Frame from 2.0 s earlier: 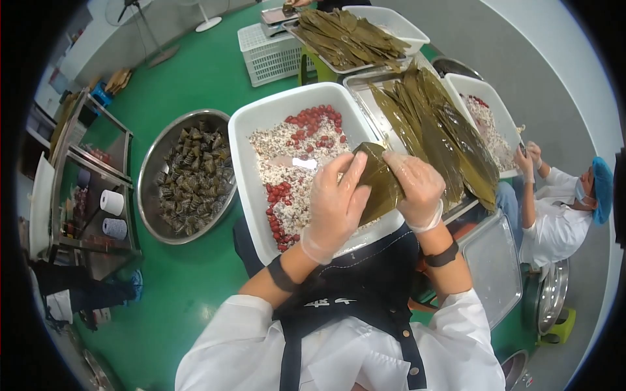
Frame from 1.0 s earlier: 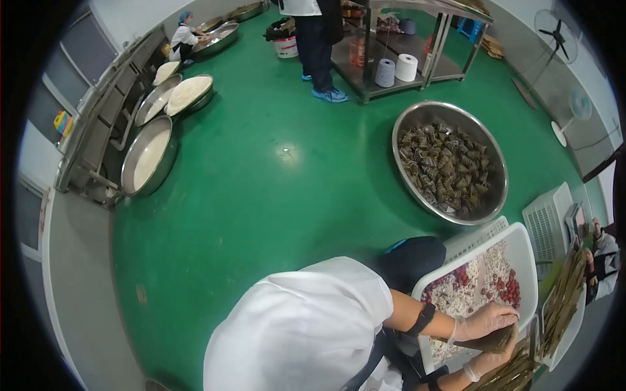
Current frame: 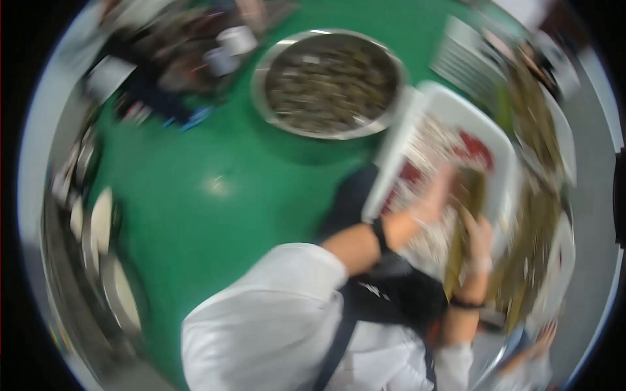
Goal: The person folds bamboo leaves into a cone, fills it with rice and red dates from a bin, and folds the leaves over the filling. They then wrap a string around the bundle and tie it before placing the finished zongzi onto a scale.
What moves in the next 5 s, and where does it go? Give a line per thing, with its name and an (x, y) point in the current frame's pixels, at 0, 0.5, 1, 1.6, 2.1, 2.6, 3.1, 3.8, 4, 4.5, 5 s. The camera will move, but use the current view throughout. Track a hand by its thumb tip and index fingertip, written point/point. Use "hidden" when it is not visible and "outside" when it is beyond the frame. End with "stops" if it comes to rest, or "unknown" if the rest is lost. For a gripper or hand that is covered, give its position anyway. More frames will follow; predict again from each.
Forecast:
bamboo leaf wrapper: (466, 210) (422, 195) (392, 175) (422, 230) (413, 226) (420, 225) (416, 193) (430, 237) (429, 237) (429, 245) (433, 227)
red date: hidden hidden hidden hidden hidden hidden (417, 162) (429, 200) hidden hidden hidden
left hand: (451, 166)/(462, 177) (416, 146)/(434, 159) (386, 132)/(396, 139) (412, 180)/(430, 185) (401, 185)/(417, 193) (413, 180)/(428, 186) (410, 148)/(426, 157) (419, 186)/(437, 194) (421, 188)/(439, 196) (425, 192)/(443, 203) (426, 179)/(445, 189)
right hand: (465, 212)/(461, 215) (470, 209)/(461, 212) (414, 199)/(420, 196) (436, 184)/(435, 184) (419, 173)/(418, 168) (428, 191)/(432, 186) (427, 211)/(426, 205) (442, 199)/(441, 201) (438, 204)/(440, 201) (447, 207)/(448, 195) (451, 218)/(450, 213)

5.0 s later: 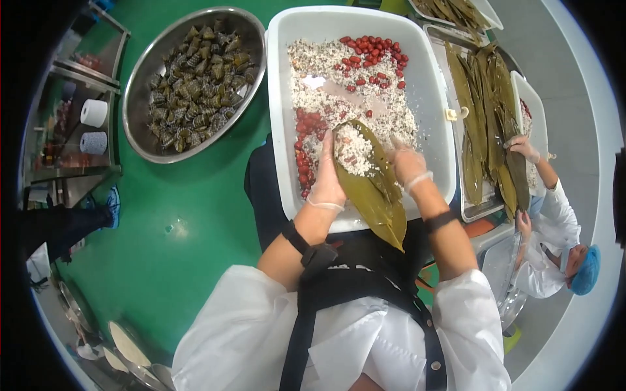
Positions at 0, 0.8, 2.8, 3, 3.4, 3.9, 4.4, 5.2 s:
bamboo leaf wrapper: (368, 181) (378, 191) hidden hidden (455, 337) (472, 303) (401, 212) (383, 198)
left hand: (327, 131)/(356, 128) (341, 130)/(374, 132) unknown
right hand: (386, 149)/(380, 143) (393, 189)/(398, 185) unknown

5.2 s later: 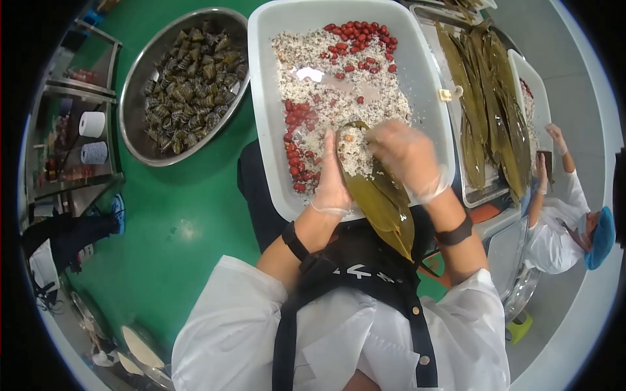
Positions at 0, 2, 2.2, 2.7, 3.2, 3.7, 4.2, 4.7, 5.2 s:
bamboo leaf wrapper: (374, 186) (382, 148) (384, 150) (401, 143) (405, 140) (408, 142) (446, 164) (470, 199) (463, 184)
left hand: (328, 129)/(366, 129) (369, 146)/(381, 132) (365, 136)/(387, 137) (403, 150)/(398, 145) (394, 146)/(391, 146) (394, 144)/(396, 142) (436, 189)/(424, 157) (459, 232)/(452, 183) (456, 211)/(450, 162)
right hand: (385, 140)/(380, 126) (387, 158)/(394, 139) (393, 158)/(400, 135) (419, 168)/(409, 136) (419, 170)/(408, 130) (411, 160)/(412, 132) (450, 196)/(446, 148) (469, 232)/(448, 174) (460, 198)/(456, 168)

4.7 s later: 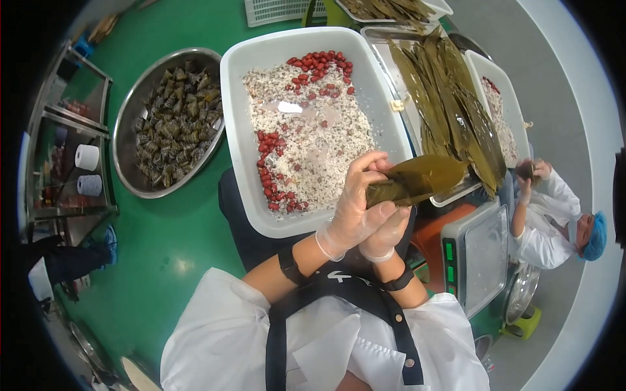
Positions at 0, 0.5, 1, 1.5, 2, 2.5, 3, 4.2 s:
bamboo leaf wrapper: (406, 183) (403, 174) (386, 177) (364, 179) (361, 188) (367, 175) (334, 170) (328, 183)
striped string: hidden hidden hidden hidden hidden hidden (415, 207) (393, 211)
left hand: (397, 212)/(387, 173) (396, 197)/(387, 156) (379, 187)/(372, 168) (367, 167)/(367, 164) (358, 164)/(372, 171) (365, 167)/(377, 158) (327, 158)/(340, 152) (327, 175)/(340, 173)
right hand: (406, 211)/(387, 168) (403, 187)/(399, 163) (388, 184)/(384, 174) (376, 179)/(371, 164) (377, 203)/(360, 186) (366, 192)/(366, 168) (348, 192)/(356, 164) (363, 240)/(362, 237)

